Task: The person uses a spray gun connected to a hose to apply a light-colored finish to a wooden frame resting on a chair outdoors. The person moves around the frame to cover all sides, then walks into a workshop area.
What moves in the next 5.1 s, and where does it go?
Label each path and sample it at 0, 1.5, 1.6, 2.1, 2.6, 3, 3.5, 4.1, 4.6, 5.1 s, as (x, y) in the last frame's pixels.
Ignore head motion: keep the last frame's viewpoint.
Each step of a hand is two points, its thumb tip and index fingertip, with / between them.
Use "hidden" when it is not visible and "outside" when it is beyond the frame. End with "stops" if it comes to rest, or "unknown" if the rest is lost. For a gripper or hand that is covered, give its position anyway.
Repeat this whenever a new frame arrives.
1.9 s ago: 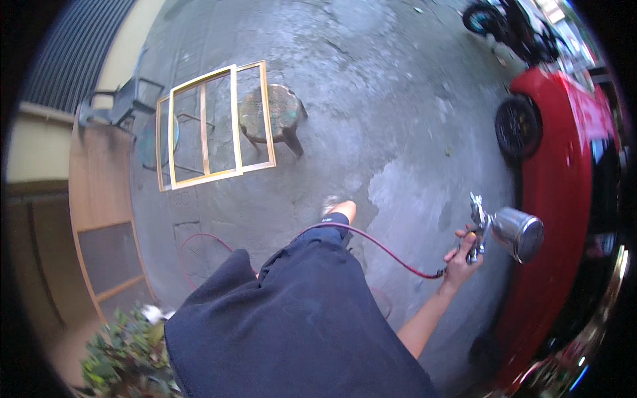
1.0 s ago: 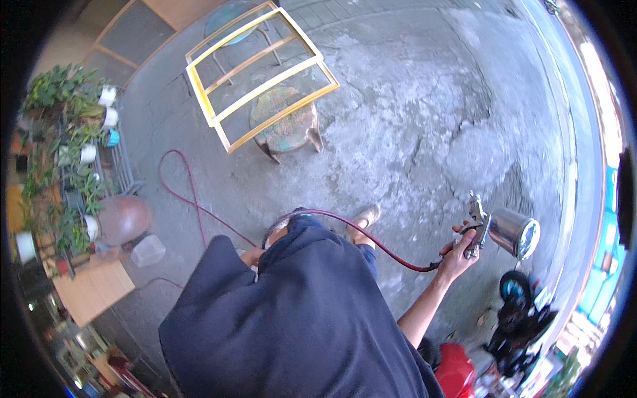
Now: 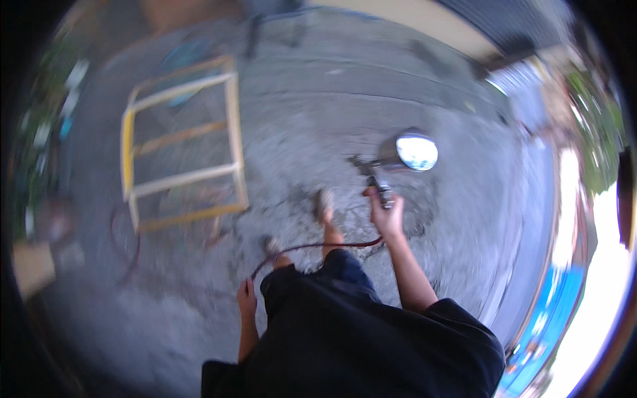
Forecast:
silver spray gun with paint cup: (394, 162) (269, 80) (271, 93) (280, 145) (266, 121) (272, 127) (268, 147) (257, 68) (261, 79) (281, 168)
red air hose: (311, 246) (285, 182) (289, 190) (296, 228) (289, 219) (283, 224) (295, 232) (276, 160) (276, 172) (293, 233)
left hand: (249, 280)/(249, 283) (292, 238)/(290, 240) (292, 248)/(290, 250) (296, 279)/(294, 282) (298, 276)/(296, 279) (291, 283)/(290, 284) (291, 282)/(291, 286) (294, 216)/(292, 219) (288, 227)/(287, 230) (284, 272)/(285, 277)
right hand: (365, 191)/(364, 194) (270, 96)/(274, 103) (274, 111)/(278, 117) (287, 165)/(291, 165) (269, 143)/(272, 144) (273, 145)/(275, 150) (278, 166)/(280, 165) (255, 81)/(259, 88) (261, 94)/(265, 101) (290, 182)/(291, 179)

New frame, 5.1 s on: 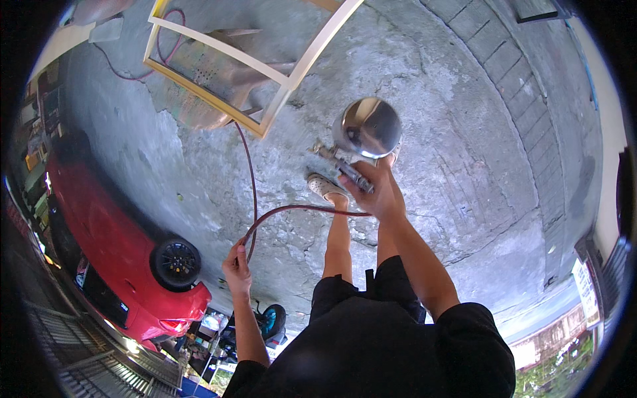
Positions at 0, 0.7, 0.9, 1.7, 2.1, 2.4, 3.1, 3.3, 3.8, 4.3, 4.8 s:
silver spray gun with paint cup: (356, 145) outside outside (351, 170) (430, 154) (486, 177) (427, 129) (363, 162) outside hidden hidden
red air hose: (297, 207) (377, 109) (387, 96) (285, 218) (309, 206) (325, 199) (318, 199) (300, 215) (413, 132) (496, 49) (492, 4)
left hand: (241, 245)/(243, 241) (306, 212)/(306, 204) (314, 213)/(313, 204) (228, 247)/(230, 239) (240, 241)/(241, 232) (248, 236)/(250, 225) (245, 236)/(246, 227) (240, 239)/(242, 231) (342, 206)/(342, 197) (439, 128)/(435, 120) (466, 91)/(460, 85)
right hand: (342, 178)/(350, 171) outside/(464, 1) outside (327, 208)/(332, 194) (389, 184)/(392, 176) (454, 179)/(451, 164) (397, 156)/(397, 161) (338, 197)/(346, 189) (477, 14)/(478, 23) unknown

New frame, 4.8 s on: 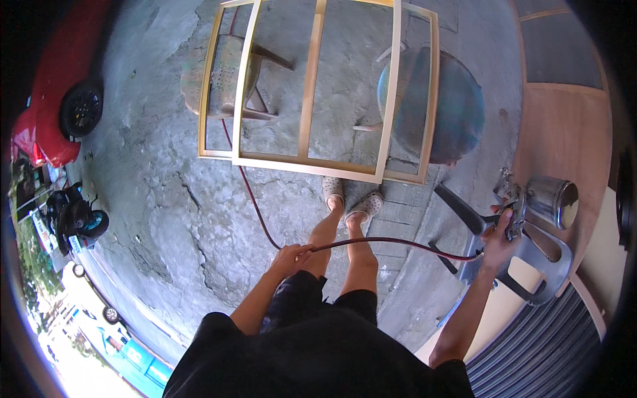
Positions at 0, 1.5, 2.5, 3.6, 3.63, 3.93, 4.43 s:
silver spray gun with paint cup: (532, 200) outside outside outside outside outside (481, 25)
red air hose: (388, 240) (241, 152) (258, 147) (254, 150) (250, 149) (249, 145) (331, 148)
left hand: (308, 253)/(311, 247) (155, 216)/(159, 242) (162, 204)/(160, 233) (157, 208)/(155, 234) (153, 208)/(152, 234) (156, 210)/(156, 238) (227, 221)/(219, 238)
right hand: (509, 208)/(502, 203) (267, 3)/(275, 16) outside/(322, 11) outside/(304, 9) outside/(290, 8) outside (452, 21)/(449, 40)

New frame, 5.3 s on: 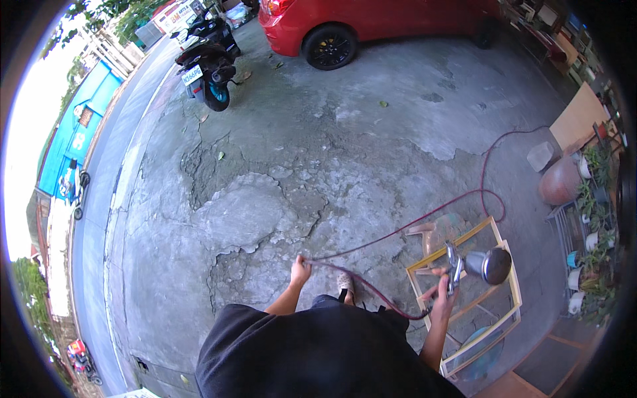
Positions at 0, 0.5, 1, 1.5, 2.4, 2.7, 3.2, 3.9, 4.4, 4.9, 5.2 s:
silver spray gun with paint cup: (474, 266) (481, 207) (537, 173) (546, 193) (523, 205) (480, 201) (446, 225) (502, 205) (443, 258) (403, 272) (418, 268)
red air hose: (364, 282) (373, 234) (442, 137) (462, 153) (491, 147) (498, 169) (480, 186) (512, 166) (479, 193) (451, 217) (463, 205)
left hand: (313, 263)/(307, 260) (319, 188)/(322, 193) (428, 79)/(431, 76) (471, 99)/(468, 88) (530, 133)/(530, 133) (542, 175)/(540, 175) (523, 185)/(522, 185) (545, 175)/(543, 175) (528, 185)/(525, 185) (510, 192)/(506, 193) (519, 191)/(516, 192)
right hand: (447, 279)/(446, 273) (453, 213)/(454, 211) (516, 166)/(510, 164) (532, 170)/(530, 175) (526, 183)/(522, 189) (491, 193)/(488, 192) (454, 223)/(448, 222) (507, 193)/(504, 199) (456, 248)/(450, 246) (407, 280)/(405, 275) (431, 262)/(425, 260)

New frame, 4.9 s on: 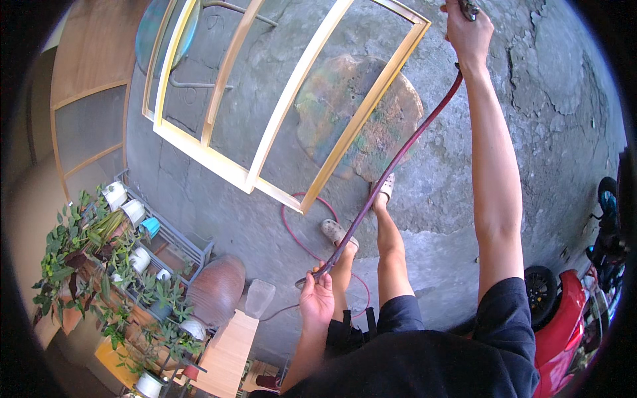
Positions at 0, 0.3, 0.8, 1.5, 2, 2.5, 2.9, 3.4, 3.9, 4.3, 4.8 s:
silver spray gun with paint cup: (468, 7) (438, 26) (334, 181) (355, 157) (289, 234) (406, 27) (477, 21) (342, 178) (284, 188) (306, 195) (295, 186)
red air hose: (392, 167) (373, 199) (307, 271) (304, 262) (293, 294) (369, 210) (372, 172) (307, 268) (296, 278) (298, 272) (301, 280)
left hand: (305, 276)/(311, 270) (284, 281)/(289, 276) (238, 311)/(243, 307) (246, 317)/(249, 314) (234, 322)/(238, 319) (288, 296)/(293, 292) (300, 287)/(305, 281) (240, 308)/(245, 304) (229, 301)/(232, 299) (229, 296)/(233, 293) (224, 292)/(230, 290)
right hand: outside/(450, 5) (417, 50)/(420, 54) (320, 214)/(334, 218) (326, 185)/(334, 184) (289, 266)/(295, 259) (388, 46)/(401, 55) (458, 4)/(452, 20) (327, 212)/(336, 216) (281, 223)/(292, 218) (295, 220)/(304, 219) (287, 231)/(298, 229)

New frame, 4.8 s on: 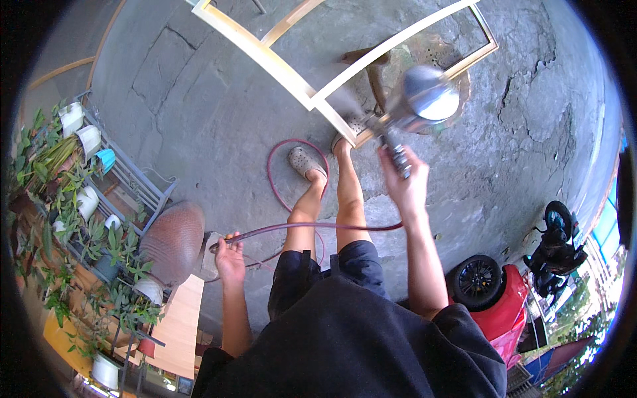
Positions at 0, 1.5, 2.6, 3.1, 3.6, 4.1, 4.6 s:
silver spray gun with paint cup: (406, 111) (355, 113) (260, 8) outside hidden outside outside
red air hose: (317, 225) (280, 225) (186, 144) (238, 44) outside (169, 120) (221, 63)
left hand: (217, 239)/(224, 237) (181, 205)/(186, 203) (81, 158)/(87, 153) (96, 99)/(103, 92) (116, 62)/(126, 53) (74, 113)/(81, 109) (89, 107)/(96, 101)
right hand: (381, 153)/(389, 154) (336, 163)/(346, 162) (239, 38)/(247, 39) outside outside (236, 20)/(245, 22) outside

